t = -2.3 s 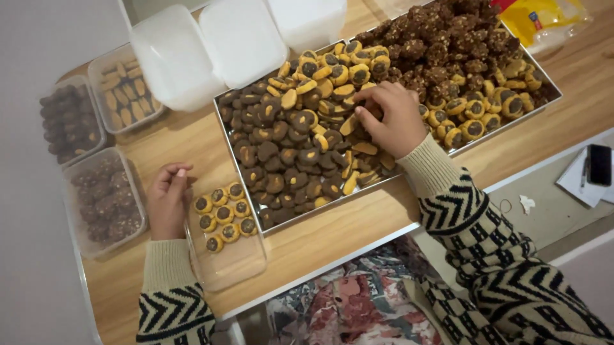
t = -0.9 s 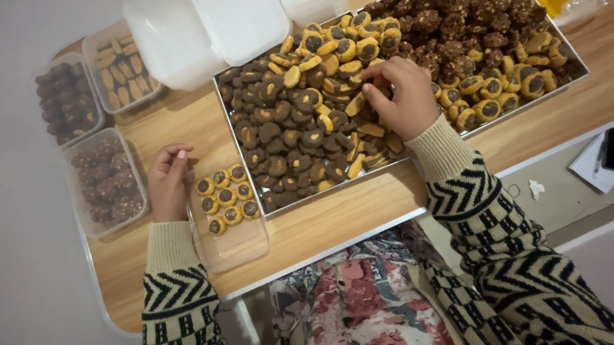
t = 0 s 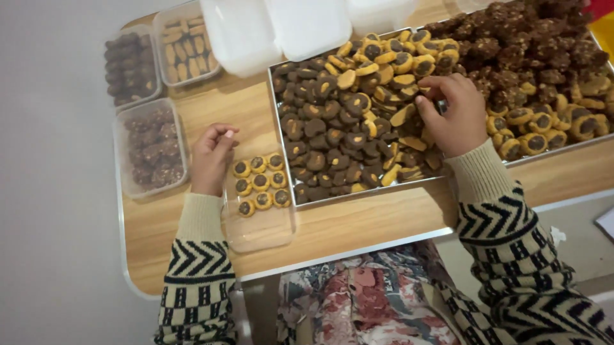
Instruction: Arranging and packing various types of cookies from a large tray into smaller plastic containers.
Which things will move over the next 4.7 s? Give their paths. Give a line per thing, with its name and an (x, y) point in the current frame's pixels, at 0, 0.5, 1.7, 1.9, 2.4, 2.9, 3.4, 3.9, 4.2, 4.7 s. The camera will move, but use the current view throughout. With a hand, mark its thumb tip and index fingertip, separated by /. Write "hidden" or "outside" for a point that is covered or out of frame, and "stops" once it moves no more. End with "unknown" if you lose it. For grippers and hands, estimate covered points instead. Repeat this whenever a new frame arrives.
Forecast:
left hand: (230, 132)/(234, 127) (236, 139)/(235, 130) (237, 143)/(235, 134) (237, 141)/(235, 132) stops
right hand: (418, 100)/(420, 85) (420, 100)/(420, 87) (384, 139)/(397, 81) (384, 139)/(397, 81) (402, 114)/(407, 87) (413, 111)/(411, 98) (421, 114)/(414, 110) (420, 110)/(410, 101) (428, 102)/(415, 100) (426, 109)/(411, 104)

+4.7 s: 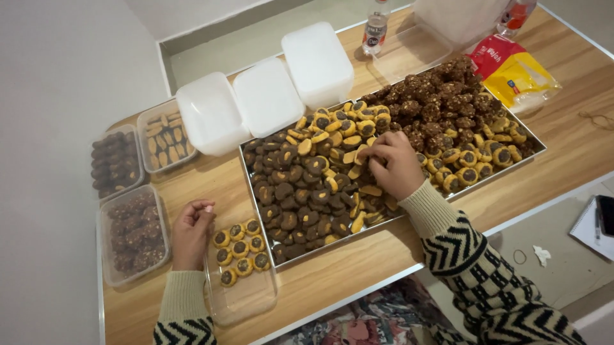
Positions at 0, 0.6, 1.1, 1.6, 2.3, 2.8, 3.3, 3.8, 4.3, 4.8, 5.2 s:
right hand: (375, 158)/(362, 155) (362, 163)/(360, 150) (361, 169)/(364, 153) (360, 170)/(370, 150) (368, 151)/(375, 152) (373, 147)/(377, 149) (373, 148)/(374, 149) (362, 165)/(364, 151) (368, 154)/(367, 140) (368, 157)/(364, 137) (374, 149)/(375, 121)

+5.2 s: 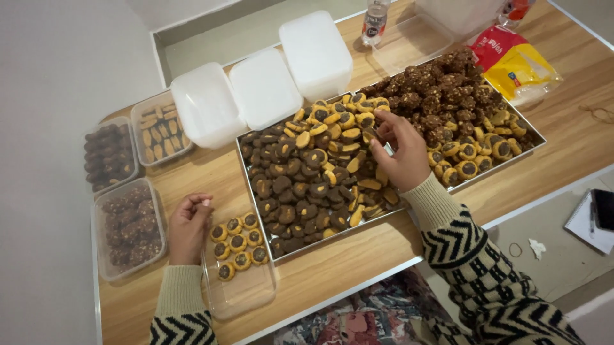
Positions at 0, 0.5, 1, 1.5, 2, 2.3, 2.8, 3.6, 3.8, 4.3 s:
upside-down golden cookie: (367, 140) (364, 144) (366, 146) (370, 148) (373, 151) stops
right hand: (374, 140)/(376, 112) (366, 146)/(359, 139) (366, 149)/(360, 139) (366, 146)/(361, 140) (417, 137)/(380, 152) (430, 139)/(392, 163) (430, 135)/(396, 162) (425, 133)/(388, 160) (426, 133)/(384, 156) (427, 131)/(396, 99)

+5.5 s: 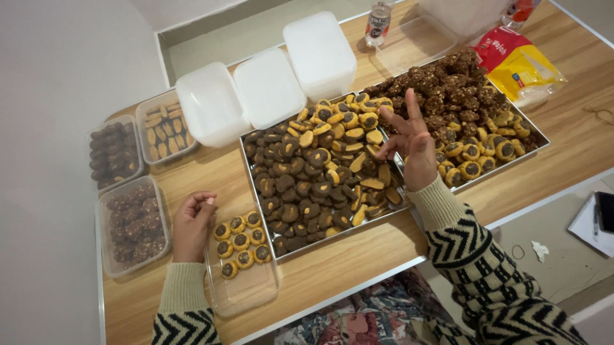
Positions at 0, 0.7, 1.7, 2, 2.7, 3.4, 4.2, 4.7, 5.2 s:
right hand: (433, 135)/(413, 92) (366, 150)/(370, 129) (358, 168)/(349, 157) (356, 173)/(346, 161) (346, 177)/(336, 165) (351, 163)/(344, 152) (342, 171)/(338, 158) (333, 178)/(326, 163) (327, 171)/(325, 150)

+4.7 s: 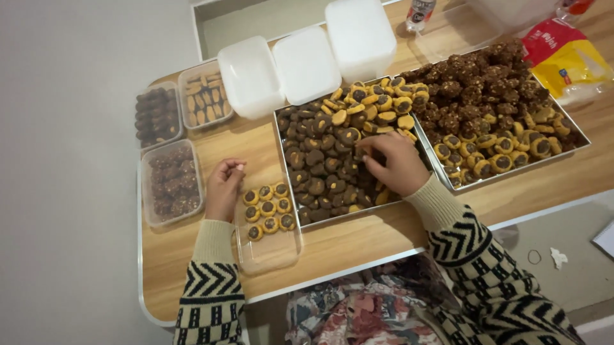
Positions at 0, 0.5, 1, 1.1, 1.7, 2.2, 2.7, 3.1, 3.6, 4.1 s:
yellow cookie with chocolate center: (363, 149) (359, 147) (285, 225) (283, 233) (291, 234) stops
right hand: (364, 160)/(359, 144) (361, 151)/(361, 131) (286, 234)/(283, 224) (288, 242)/(287, 234) (296, 244)/(294, 234) (285, 240)/(290, 241) (286, 238)/(292, 242) (332, 153)/(320, 151) (404, 108)/(399, 97) (404, 114)/(401, 104)

